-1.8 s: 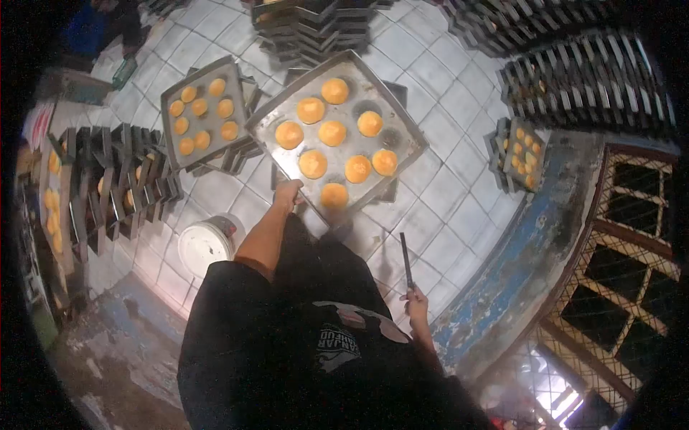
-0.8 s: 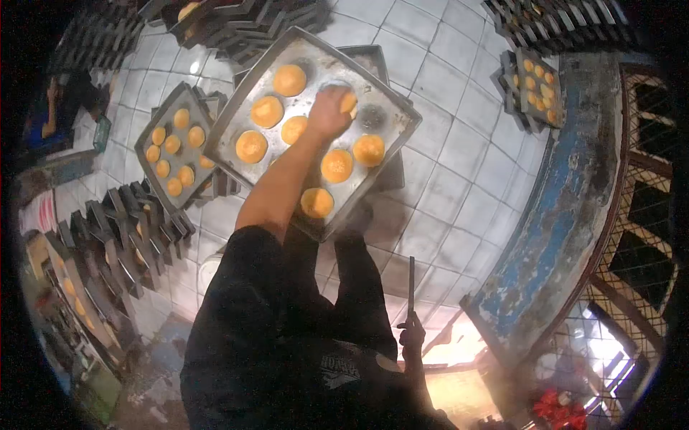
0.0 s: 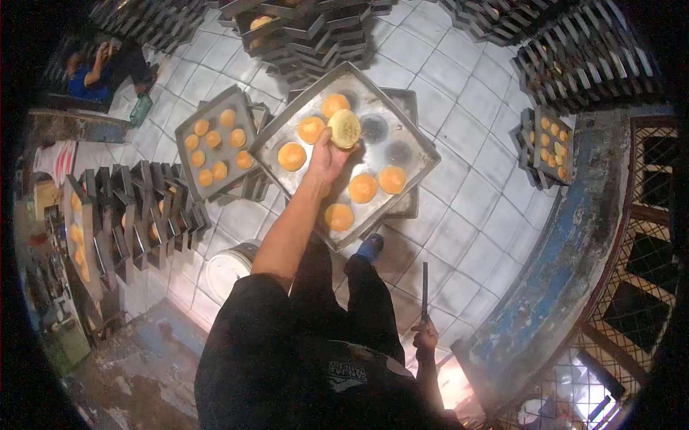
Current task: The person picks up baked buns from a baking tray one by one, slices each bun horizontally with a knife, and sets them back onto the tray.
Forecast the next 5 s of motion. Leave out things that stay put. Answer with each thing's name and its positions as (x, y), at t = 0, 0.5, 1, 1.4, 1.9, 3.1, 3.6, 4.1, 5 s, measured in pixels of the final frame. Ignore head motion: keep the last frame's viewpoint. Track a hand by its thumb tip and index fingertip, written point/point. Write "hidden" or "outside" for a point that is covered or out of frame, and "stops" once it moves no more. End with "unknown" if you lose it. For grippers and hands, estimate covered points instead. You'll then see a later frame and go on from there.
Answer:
long knife with black handle: (424, 291) (421, 293) (429, 274) (403, 298) (404, 278) (419, 257) (367, 246) (380, 272) (469, 280)
square metal baking tray of buns: (344, 153) (344, 154) (343, 154) (343, 154) (343, 154) (281, 159) (201, 144) (210, 146) (208, 150)
round golden bun: (343, 129) (372, 136) (372, 136) (372, 136) (372, 136) (330, 135) (223, 112) (239, 142) (234, 141)
round golden bun: (335, 104) (335, 104) (335, 104) (340, 104) (319, 96) (290, 106) (196, 109) (222, 116) (220, 116)
left hand: (329, 122)/(350, 116) (319, 224)/(293, 225) (330, 154)/(312, 135) (343, 109)/(342, 91) (305, 86)/(328, 83) (262, 228)/(267, 234) (196, 192)/(205, 194) (206, 192)/(210, 194) (381, 205)/(363, 198)
right hand: (423, 320)/(424, 313) (422, 321)/(422, 316) (430, 304)/(431, 297) (398, 327)/(402, 320) (401, 308)/(404, 305) (427, 286)/(427, 279) (371, 271)/(378, 266) (378, 301)/(382, 304) (467, 305)/(465, 301)

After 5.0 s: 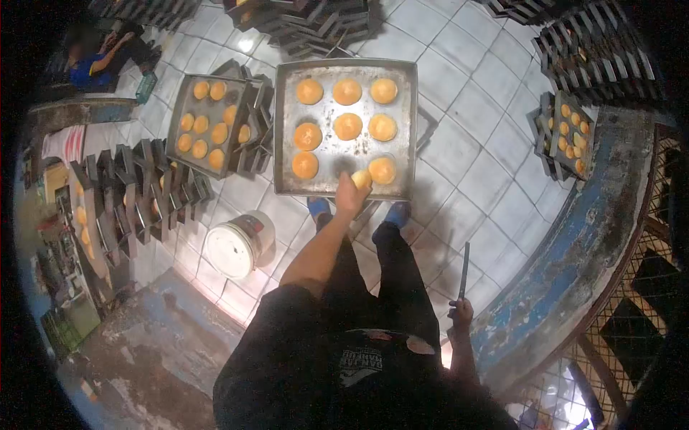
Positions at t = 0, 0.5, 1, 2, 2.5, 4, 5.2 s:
long knife with black handle: (464, 273) (440, 197) (394, 188) (231, 258) (257, 247) (306, 272) (364, 242)
round golden bun: (361, 180) (309, 220) (249, 195) (238, 190) (274, 201) (255, 200) (325, 175)
left hand: (371, 187)/(353, 177) (289, 220)/(306, 211) (220, 210)/(240, 183) (172, 215)/(201, 195) (210, 213)/(233, 194) (207, 200)/(214, 172) (297, 155)/(309, 155)
right hand: (458, 300)/(457, 296) (444, 241)/(440, 236) (409, 240)/(402, 237) (322, 330)/(316, 290) (336, 322)/(335, 279) (367, 323)/(362, 283) (389, 282)/(390, 263)

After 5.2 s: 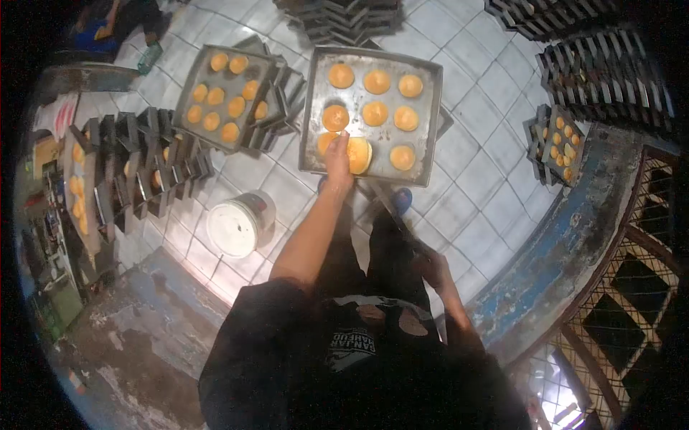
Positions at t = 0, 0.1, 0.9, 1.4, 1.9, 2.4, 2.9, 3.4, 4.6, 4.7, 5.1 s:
long knife with black handle: (395, 217) (414, 233) (429, 203) (379, 157) (344, 202) (368, 216) (375, 197) (378, 190) (359, 198) (358, 197) (346, 190)
round golden bun: (326, 144) (326, 144) (351, 165) (297, 174) (301, 168) (311, 159) (341, 166) (373, 185) (318, 152) (324, 153) (323, 157)
left hand: (340, 132)/(348, 134) (344, 136)/(352, 139) (360, 168)/(347, 158) (267, 161)/(290, 149) (253, 164)/(288, 151) (255, 150)/(289, 143) (296, 152)/(319, 153) (356, 169)/(363, 173) (278, 138)/(302, 135) (283, 143)/(308, 137) (292, 140)/(313, 140)
right hand: (417, 255)/(417, 237) (427, 266)/(428, 250) (437, 246)/(438, 231) (417, 227)/(415, 196) (408, 268)/(408, 234) (416, 271)/(418, 241) (425, 267)/(427, 231) (423, 242)/(419, 209) (390, 230)/(386, 203) (384, 225)/(381, 201) (362, 213)/(359, 198)

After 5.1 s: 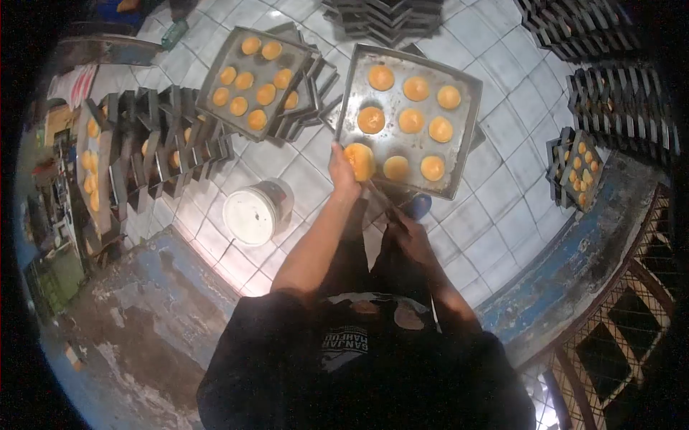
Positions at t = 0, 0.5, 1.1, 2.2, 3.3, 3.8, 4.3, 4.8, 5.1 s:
long knife with black handle: (381, 200) (425, 220) (457, 174) (474, 227) (461, 236) (441, 234) (423, 216) (388, 167) (419, 212)
round golden bun: (370, 119) (371, 119) (383, 127) (406, 141) (441, 208) (408, 180) (392, 161) (382, 142) (368, 128)
left hand: (332, 142)/(353, 144) (371, 112)/(355, 111) (366, 118)/(383, 114) (355, 132)/(402, 126) (452, 209)/(449, 202) (396, 170)/(404, 165) (367, 147)/(387, 147) (358, 124)/(376, 125) (359, 107)/(366, 115)
right hand: (395, 225)/(394, 209) (429, 254)/(432, 245) (461, 221)/(464, 201) (483, 289)/(496, 262) (482, 286)/(487, 249) (463, 280)/(466, 247) (444, 262)/(447, 230) (404, 207)/(407, 183) (427, 253)/(430, 238)

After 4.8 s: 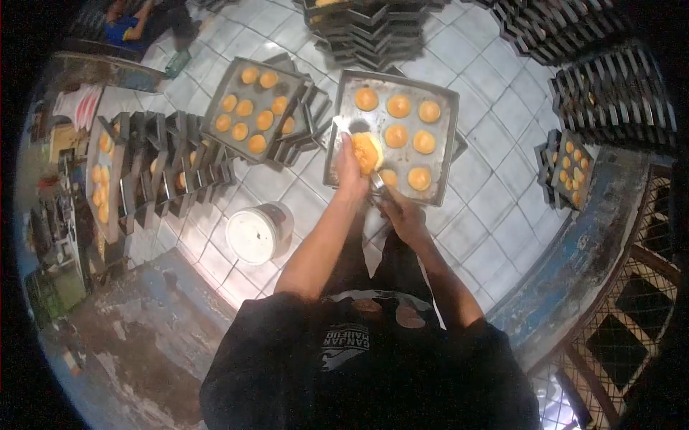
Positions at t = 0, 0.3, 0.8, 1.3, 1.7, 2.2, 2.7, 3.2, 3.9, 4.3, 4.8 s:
long knife with black handle: (369, 170) (406, 216) (415, 225) (421, 157) (419, 169) (436, 141) (437, 155) (430, 185) (396, 174) (388, 166) (393, 181)
round golden bun: (366, 153) (356, 144) stops
round golden bun: (366, 99) (366, 99) (369, 100) (371, 123) (368, 121) (416, 150) (418, 153) (395, 153) (393, 155) (375, 144) (358, 122)
left hand: (342, 135)/(359, 136) (346, 125)/(353, 132) (375, 90)/(358, 89) (354, 105)/(369, 107) (339, 98)/(361, 100) (399, 118)/(415, 125) (393, 123)/(410, 128) (366, 126)/(387, 130) (363, 131)/(384, 136) (345, 123)/(369, 124) (338, 102)/(351, 108)
right hand: (386, 204)/(388, 183) (416, 253)/(418, 240) (418, 259)/(422, 248) (435, 213)/(436, 195) (445, 228)/(451, 201) (462, 208)/(467, 178) (465, 218)/(468, 185) (457, 239)/(462, 209) (419, 210)/(420, 185) (405, 204)/(406, 184) (406, 214)/(408, 200)

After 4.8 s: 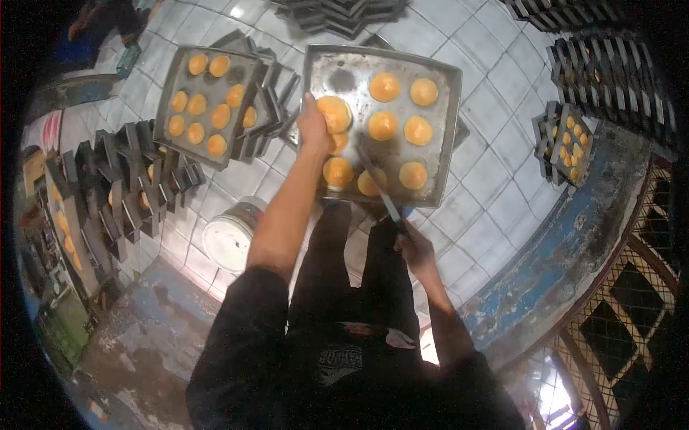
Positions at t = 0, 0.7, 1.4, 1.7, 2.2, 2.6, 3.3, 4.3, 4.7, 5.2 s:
long knife with black handle: (383, 193) (436, 214) (476, 304) (488, 322) (493, 342) (500, 327) (484, 342) (413, 220) (444, 271) (468, 246)
round golden bun: (383, 126) (397, 144) (390, 172) (418, 193) (444, 215) (453, 219) (420, 219) (380, 151) (373, 134) (373, 134)
round golden bun: (412, 175) (412, 175) (412, 175) (412, 175) (412, 175) (412, 175) (412, 175) (412, 175) (412, 175) (425, 184)
left hand: (303, 95)/(322, 98) (407, 148)/(393, 131) (346, 182)/(405, 185) (383, 214)/(436, 208) (429, 247)/(463, 232) (443, 261)/(475, 228) (407, 282)/(439, 233) (359, 127)/(376, 125) (407, 146)/(391, 142) (436, 184)/(417, 171)
right hand: (401, 236)/(404, 217) (441, 262)/(444, 246) (482, 338)/(496, 315) (486, 347)/(503, 328) (486, 359)/(506, 338) (491, 351)/(510, 329) (486, 361)/(498, 335) (430, 265)/(435, 241) (444, 290)/(446, 279) (467, 275)/(471, 261)

